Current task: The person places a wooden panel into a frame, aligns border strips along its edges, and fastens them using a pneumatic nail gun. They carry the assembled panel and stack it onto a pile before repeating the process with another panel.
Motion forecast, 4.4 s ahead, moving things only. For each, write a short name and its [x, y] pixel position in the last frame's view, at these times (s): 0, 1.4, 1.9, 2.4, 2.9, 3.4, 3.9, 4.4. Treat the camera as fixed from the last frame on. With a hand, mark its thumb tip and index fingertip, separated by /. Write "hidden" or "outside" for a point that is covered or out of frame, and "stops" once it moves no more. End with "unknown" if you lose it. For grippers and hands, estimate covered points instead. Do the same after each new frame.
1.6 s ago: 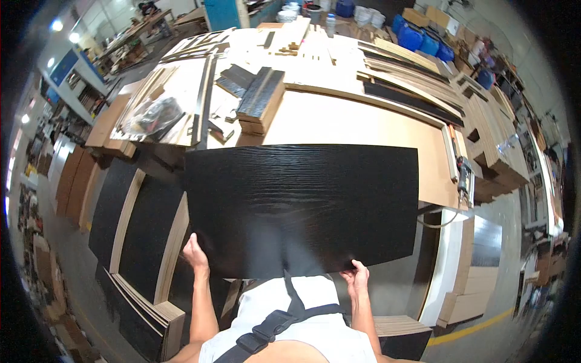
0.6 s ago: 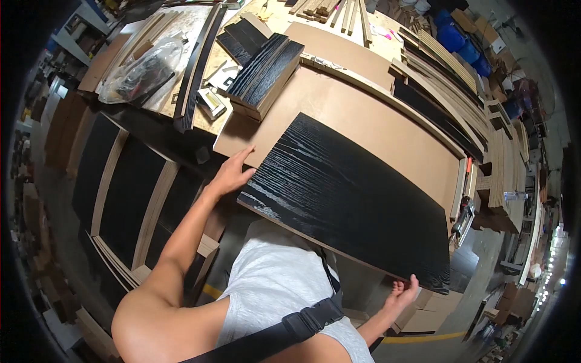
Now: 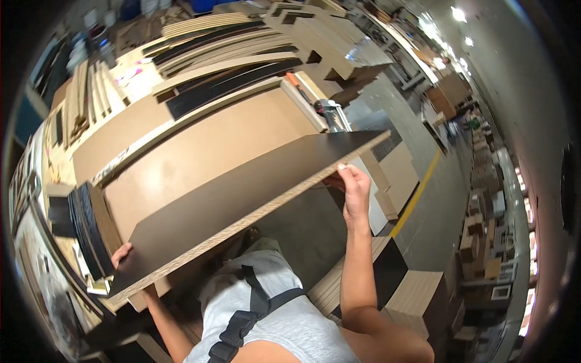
large black wood-grain panel: [245, 201] [223, 178] [222, 183] [218, 177] [221, 169] [227, 167] [231, 163] [235, 167]
left hand: [129, 252]/[125, 250] [140, 229]/[133, 235] [160, 237]/[150, 241] [150, 220]/[153, 218] [157, 218]/[161, 217] [146, 231]/[151, 227] [165, 204]/[164, 217] [169, 216]/[166, 221]
right hand: [339, 166]/[334, 170] [303, 127]/[306, 131] [316, 179]/[317, 184] [317, 165]/[317, 169] [314, 165]/[314, 162] [306, 167]/[308, 164] [304, 163]/[298, 160] [310, 166]/[307, 167]

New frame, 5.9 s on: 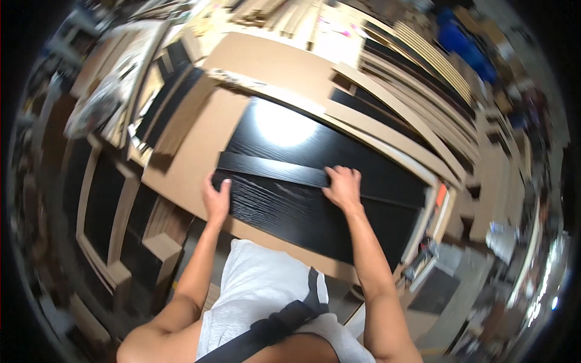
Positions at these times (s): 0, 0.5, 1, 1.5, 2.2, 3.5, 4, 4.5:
long black border strip: [318, 178] [327, 179] [334, 172] [350, 150] [345, 150] [340, 148] [324, 140] [320, 138]
gray and red pneumatic nail gun: [420, 261] [420, 261] [420, 261] [420, 257] [440, 262] [435, 213] [412, 193] [394, 184]
left hand: [226, 181]/[213, 174] [293, 189]/[293, 170] [357, 187]/[363, 175] [366, 165]/[373, 156] [388, 181]/[395, 170] [372, 169]/[380, 150] [322, 144]/[322, 117] [326, 145]/[325, 119]
right hand: [327, 189]/[328, 170] [352, 224]/[367, 215] [388, 275]/[399, 273] [408, 260]/[420, 259] [436, 258]/[436, 258] [431, 216]/[430, 212] [408, 198]/[406, 193] [392, 190]/[390, 185]

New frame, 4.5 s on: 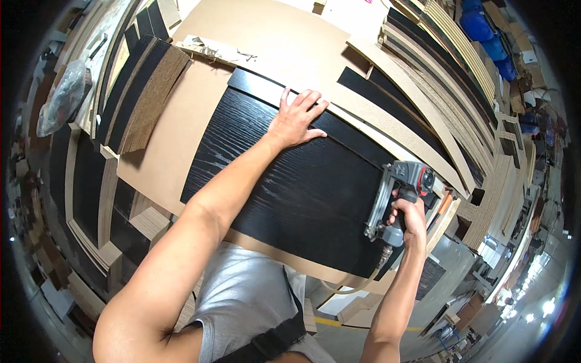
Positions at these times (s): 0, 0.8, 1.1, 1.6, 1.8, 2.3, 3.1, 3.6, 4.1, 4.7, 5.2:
long black border strip: [318, 118] [326, 118] [319, 118] [328, 115] [334, 116] [338, 119] [352, 126] stops
gray and red pneumatic nail gun: [399, 200] [348, 155] [318, 136] [304, 125] [272, 106] [253, 95] [323, 280] [314, 287] [314, 295] [340, 303] [357, 309]
short black border strip: hidden hidden hidden hidden hidden hidden hidden hidden [143, 64] [137, 73] [265, 159]
short black border strip: hidden hidden hidden hidden hidden hidden hidden hidden [137, 72] [134, 81] [268, 174]
left hand: [325, 134]/[327, 102] [246, 88]/[236, 79] [242, 87]/[239, 83] [245, 88]/[242, 84] [244, 87]/[242, 83] [244, 87]/[243, 82] [217, 89]/[199, 69] [153, 99]/[132, 79] [135, 99]/[132, 79] [134, 107]/[119, 89] [257, 187]/[246, 165]
right hand: [395, 204]/[394, 195] [351, 170]/[350, 162] [326, 152]/[325, 143] [316, 141]/[315, 135] [285, 122]/[286, 115] [268, 112]/[269, 110] [319, 280]/[326, 273] [308, 283]/[312, 280] [301, 288]/[306, 286] [323, 293]/[326, 293] [344, 300]/[351, 293]

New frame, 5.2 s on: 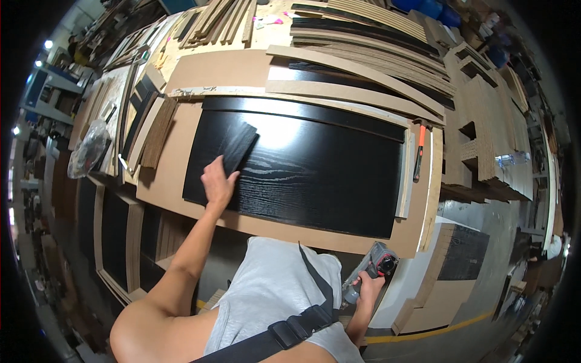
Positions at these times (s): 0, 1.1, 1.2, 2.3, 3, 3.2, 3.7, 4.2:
gray and red pneumatic nail gun: [372, 270] [418, 247] [418, 248] [415, 157] [414, 181] [412, 193] [411, 193] [405, 241]
short black border strip: [236, 150] [392, 180] [393, 179] [392, 180] [391, 180] [391, 177] [391, 178] hidden
short black border strip: [236, 154] [223, 165] stops
left hand: [237, 174]/[223, 157] [386, 202]/[390, 170] [383, 206]/[390, 172] [384, 209]/[393, 173] [384, 208]/[388, 165] stops
right hand: [360, 271]/[368, 263] [414, 247]/[415, 239] [414, 251]/[415, 244] [413, 171]/[408, 158] [412, 198]/[406, 182] [408, 211]/[404, 193] [404, 212]/[402, 196] [396, 263]/[395, 241]

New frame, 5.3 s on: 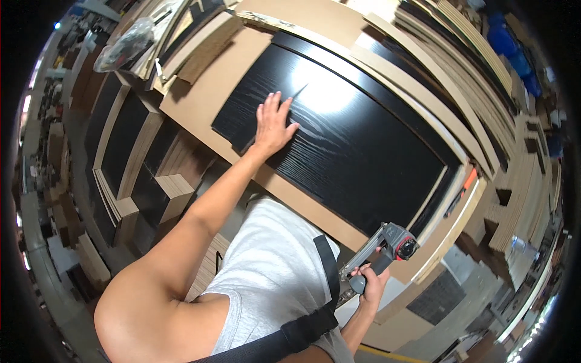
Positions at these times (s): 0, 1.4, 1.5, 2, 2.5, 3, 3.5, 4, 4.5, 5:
gray and red pneumatic nail gun: [381, 254] [303, 110] [301, 103] [292, 82] [255, 88] [284, 132] [298, 92] [289, 61] [287, 51] [286, 49]
short black border strip: [268, 116] [260, 81] [260, 82] [263, 86] [226, 64] [268, 90] [264, 87] stops
left hand: [297, 125]/[291, 100] [274, 63]/[275, 57] [273, 63]/[274, 57] [275, 63]/[273, 57] [220, 85]/[263, 74] [277, 64]/[276, 59] stops
right hand: [363, 269]/[377, 248] [280, 134]/[301, 117] [279, 126]/[299, 109] [273, 104]/[289, 90] [244, 124]/[273, 101] [260, 157]/[273, 145] [281, 115]/[295, 103] [280, 71]/[292, 65] [278, 62]/[288, 56] [276, 61]/[285, 57]

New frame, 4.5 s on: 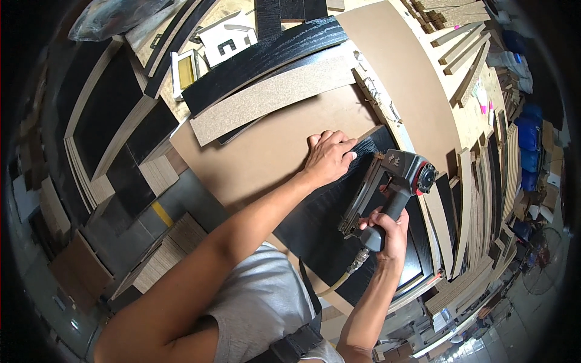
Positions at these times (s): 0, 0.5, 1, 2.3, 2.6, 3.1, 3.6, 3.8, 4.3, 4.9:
gray and red pneumatic nail gun: [389, 193] [388, 189] [362, 251] [345, 280] [354, 265] [348, 224] [344, 223] [334, 243] [311, 245] [309, 250]
left hand: [352, 156]/[355, 143] [351, 154]/[354, 141] [316, 184]/[318, 161] [281, 198]/[278, 189] [283, 203]/[281, 196] [280, 205]/[278, 199] [280, 204]/[278, 197] [281, 203]/[279, 196] [282, 202]/[281, 194] [285, 199]/[282, 190]
right hand: [377, 217]/[382, 189] [375, 213]/[378, 186] [341, 272]/[348, 256] [326, 296]/[336, 279] [336, 285]/[348, 260] [335, 252]/[342, 220] [328, 252]/[333, 222] [320, 269]/[325, 237] [301, 275]/[302, 246] [300, 276]/[301, 259]

